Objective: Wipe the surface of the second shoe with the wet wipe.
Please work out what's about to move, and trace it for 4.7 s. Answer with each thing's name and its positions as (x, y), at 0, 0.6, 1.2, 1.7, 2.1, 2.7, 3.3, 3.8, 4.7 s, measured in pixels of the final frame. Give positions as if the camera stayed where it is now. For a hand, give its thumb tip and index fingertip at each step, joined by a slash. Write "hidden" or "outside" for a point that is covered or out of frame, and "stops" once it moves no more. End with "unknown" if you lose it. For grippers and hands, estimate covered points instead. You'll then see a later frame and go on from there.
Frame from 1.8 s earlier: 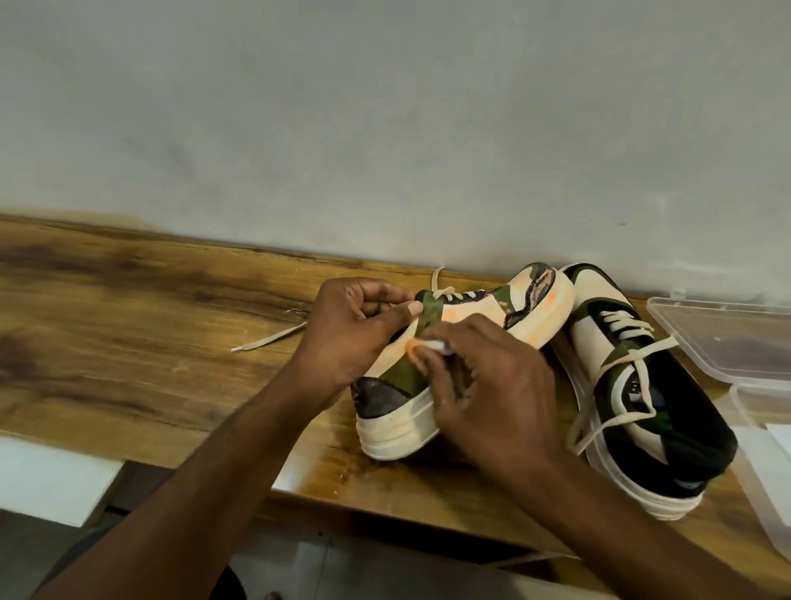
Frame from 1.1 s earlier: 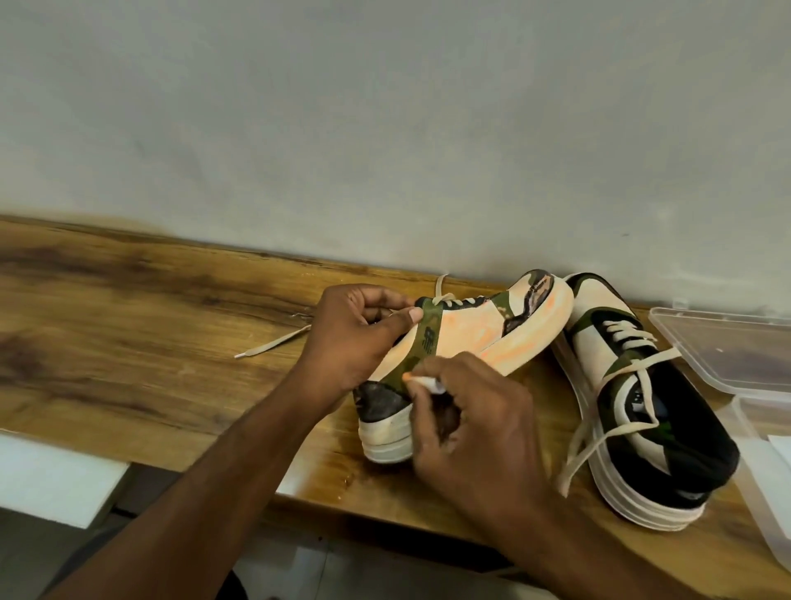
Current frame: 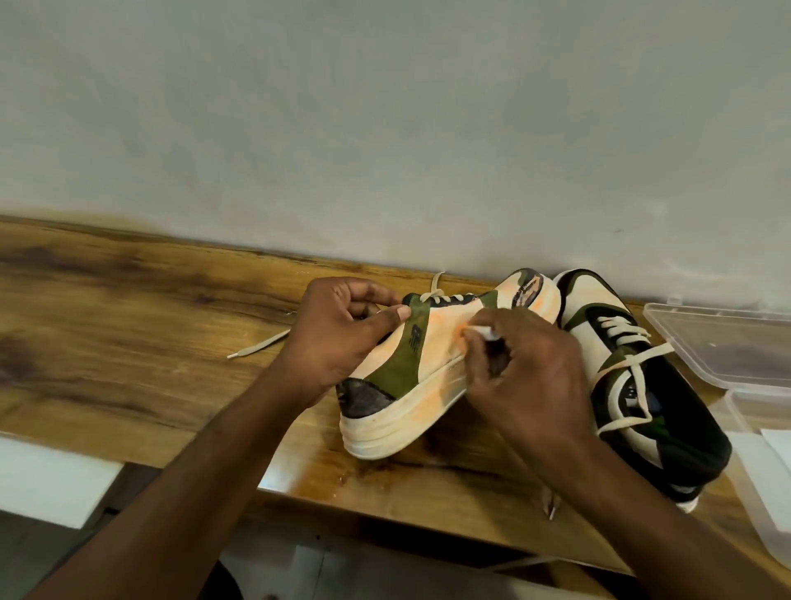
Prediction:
cream, green and black sneaker: (442, 344) (437, 345) (444, 337) (440, 348) (435, 347) (447, 350) (432, 356) (428, 361) (431, 341)
orange-stained white wet wipe: (477, 333) (461, 339) (435, 354) (467, 332) (449, 337) (492, 310) (453, 331) (447, 332) (427, 358)
left hand: (406, 312)/(402, 303) (403, 311)/(399, 306) (407, 310)/(403, 304) (410, 311)/(406, 305) (412, 312)/(409, 307) (418, 315)/(417, 308) (415, 319)/(419, 318) (422, 329)/(430, 310) (394, 335)/(405, 300)
right hand: (467, 338)/(468, 319) (454, 347)/(457, 322) (426, 360)/(426, 338) (454, 337)/(453, 322) (440, 344)/(442, 322) (489, 305)/(486, 300) (445, 332)/(441, 320) (439, 334)/(436, 320) (424, 363)/(419, 344)

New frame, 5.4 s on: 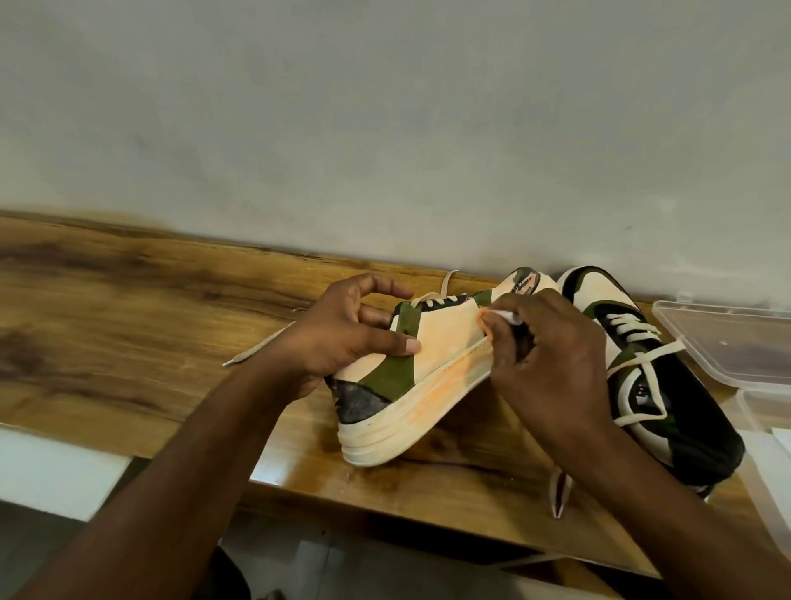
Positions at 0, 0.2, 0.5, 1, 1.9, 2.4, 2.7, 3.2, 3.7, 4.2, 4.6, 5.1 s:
cream, green and black sneaker: (438, 351) (436, 341) (436, 348) (426, 338) (427, 357) (434, 364) (434, 367) (440, 369) (433, 362) (420, 360) (409, 357) (405, 360)
orange-stained white wet wipe: (499, 318) (435, 365) (487, 326) (444, 361) (513, 312) (515, 311) (485, 319) (492, 314) (476, 331) (489, 324) (450, 352) (481, 327)
left hand: (412, 353)/(410, 299) (409, 351)/(407, 299) (408, 352)/(404, 299) (399, 340)/(391, 292) (411, 351)/(413, 286) (434, 360)/(426, 294) (434, 364)/(426, 297) (441, 366)/(433, 299) (428, 361)/(420, 294) (409, 353)/(403, 290) (395, 354)/(393, 287) (389, 362)/(398, 304)
right hand: (496, 319)/(496, 303) (430, 375)/(428, 351) (484, 332)/(487, 311) (443, 368)/(443, 345) (508, 313)/(509, 307) (511, 312)/(512, 304) (480, 322)/(478, 312) (492, 314)/(490, 306) (473, 333)/(469, 320) (488, 324)/(487, 312) (452, 356)/(450, 334) (479, 328)/(475, 317)

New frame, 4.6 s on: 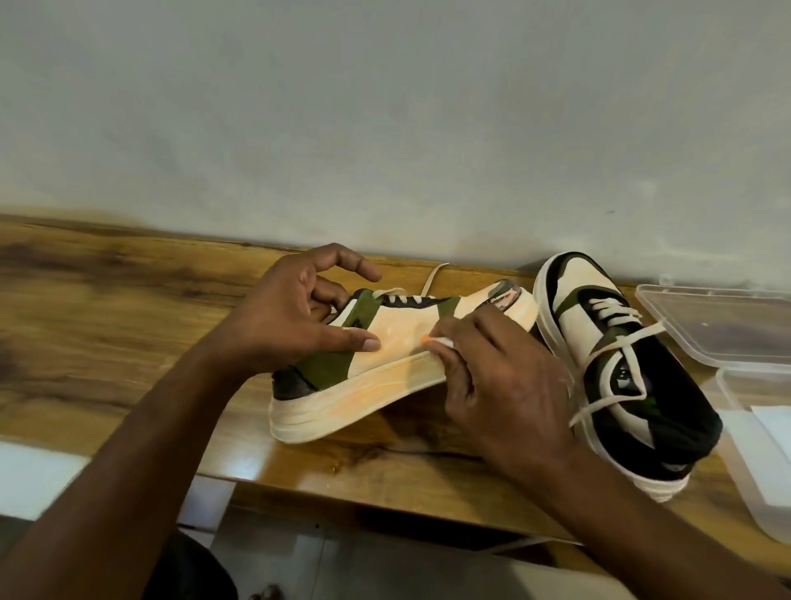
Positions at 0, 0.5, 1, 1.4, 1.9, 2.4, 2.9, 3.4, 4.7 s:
cream, green and black sneaker: (397, 349) (393, 352) (393, 353) (401, 353) (397, 354) (393, 350) (385, 342) (384, 325) (379, 327)
orange-stained white wet wipe: (439, 343) (469, 317) (482, 302) (481, 307) (491, 303) (491, 306) (482, 309) (475, 301) (456, 331)
left hand: (383, 346)/(379, 279) (377, 354)/(384, 295) (378, 356)/(385, 299) (380, 357)/(389, 303) (381, 359)/(390, 300) (375, 352)/(381, 301) (365, 334)/(371, 293) (366, 312)/(366, 285) (400, 374)/(389, 292)
right hand: (440, 346)/(438, 325) (467, 318)/(463, 306) (479, 306)/(475, 301) (475, 309)/(468, 300) (487, 304)/(482, 298) (490, 309)/(485, 302) (479, 312)/(479, 298) (469, 302)/(472, 288) (449, 335)/(449, 317)

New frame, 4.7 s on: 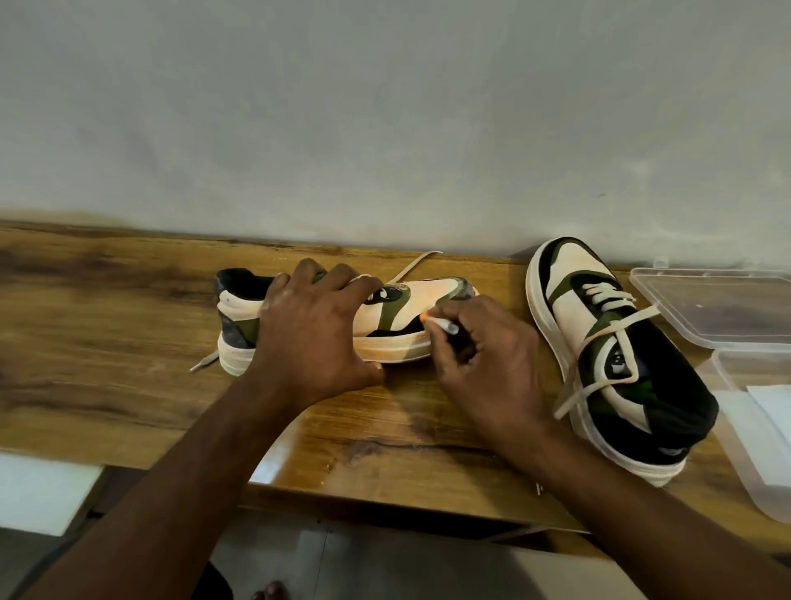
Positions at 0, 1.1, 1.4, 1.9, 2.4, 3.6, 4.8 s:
orange-stained white wet wipe: (440, 323) (468, 295) (428, 322) (433, 318) (448, 312) (473, 334) (471, 345)
left hand: (385, 368)/(372, 286) (386, 371)/(378, 301) (384, 374)/(378, 301) (382, 379)/(382, 306) (373, 376)/(381, 305) (401, 337)/(369, 288) (395, 357)/(376, 280)
right hand: (434, 328)/(433, 309) (458, 292)/(460, 281) (423, 323)/(420, 308) (424, 319)/(422, 312) (441, 310)/(438, 306) (461, 333)/(467, 330) (461, 350)/(458, 336)

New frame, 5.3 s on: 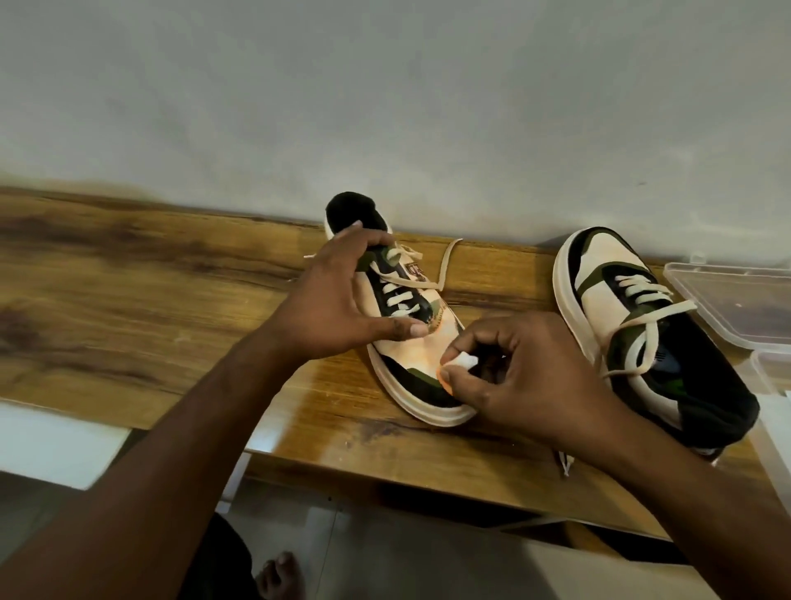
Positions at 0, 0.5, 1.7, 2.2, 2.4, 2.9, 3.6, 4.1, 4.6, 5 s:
cream, green and black sneaker: (398, 307) (403, 309) (405, 310) (407, 309) (409, 310) (395, 301) (373, 293) stops
orange-stained white wet wipe: (457, 365) (428, 363) (428, 341) (432, 357) (456, 348) (462, 341) (440, 354) (429, 368) (412, 383) (428, 368)
left hand: (426, 327)/(396, 238) (419, 328)/(407, 242) (419, 326)/(407, 243) (420, 326)/(408, 242) (423, 327)/(407, 241) (405, 313)/(386, 233) (385, 305)/(357, 229) stops
right hand: (445, 377)/(442, 368) (420, 379)/(406, 368) (415, 350)/(402, 337) (422, 364)/(406, 362) (453, 354)/(433, 346) (458, 347)/(445, 333) (446, 356)/(436, 342) (437, 366)/(434, 355) (418, 389)/(407, 372) (437, 370)/(430, 361)

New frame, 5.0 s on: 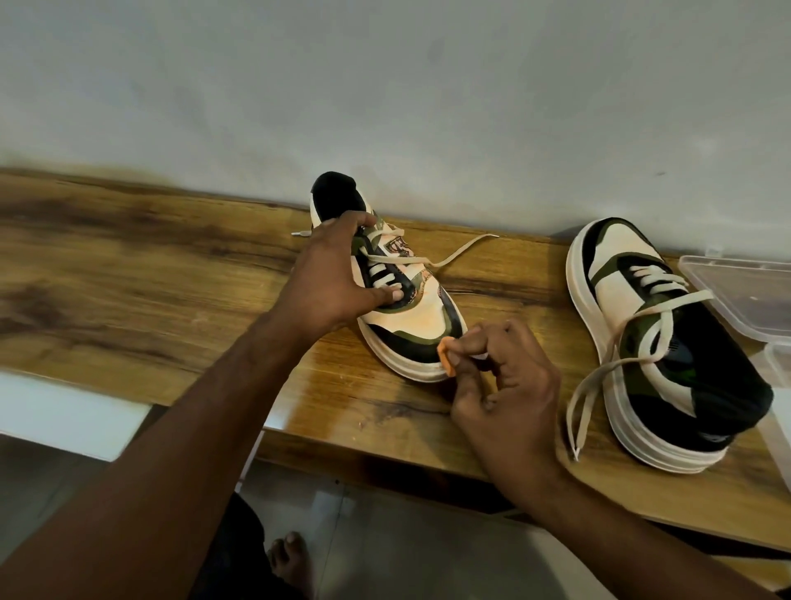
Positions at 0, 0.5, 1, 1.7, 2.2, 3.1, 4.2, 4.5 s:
cream, green and black sneaker: (389, 278) (389, 278) (408, 283) (414, 283) (440, 288) (456, 292) stops
orange-stained white wet wipe: (450, 355) (430, 359) (437, 367) (454, 333) (459, 337) (454, 333) (453, 321) (460, 314)
left hand: (399, 293)/(374, 218) (399, 292)/(376, 215) (416, 294)/(375, 257) (417, 311)/(392, 260) (424, 307)/(413, 264) (431, 306)/(427, 272) (434, 298)/(431, 275) (436, 300)/(435, 275)
right hand: (458, 357)/(453, 348) (450, 367)/(439, 359) (437, 366)/(435, 350) (452, 332)/(452, 313) (454, 339)/(461, 334) (450, 336)/(447, 331) (446, 323)/(437, 315) (463, 327)/(451, 305)

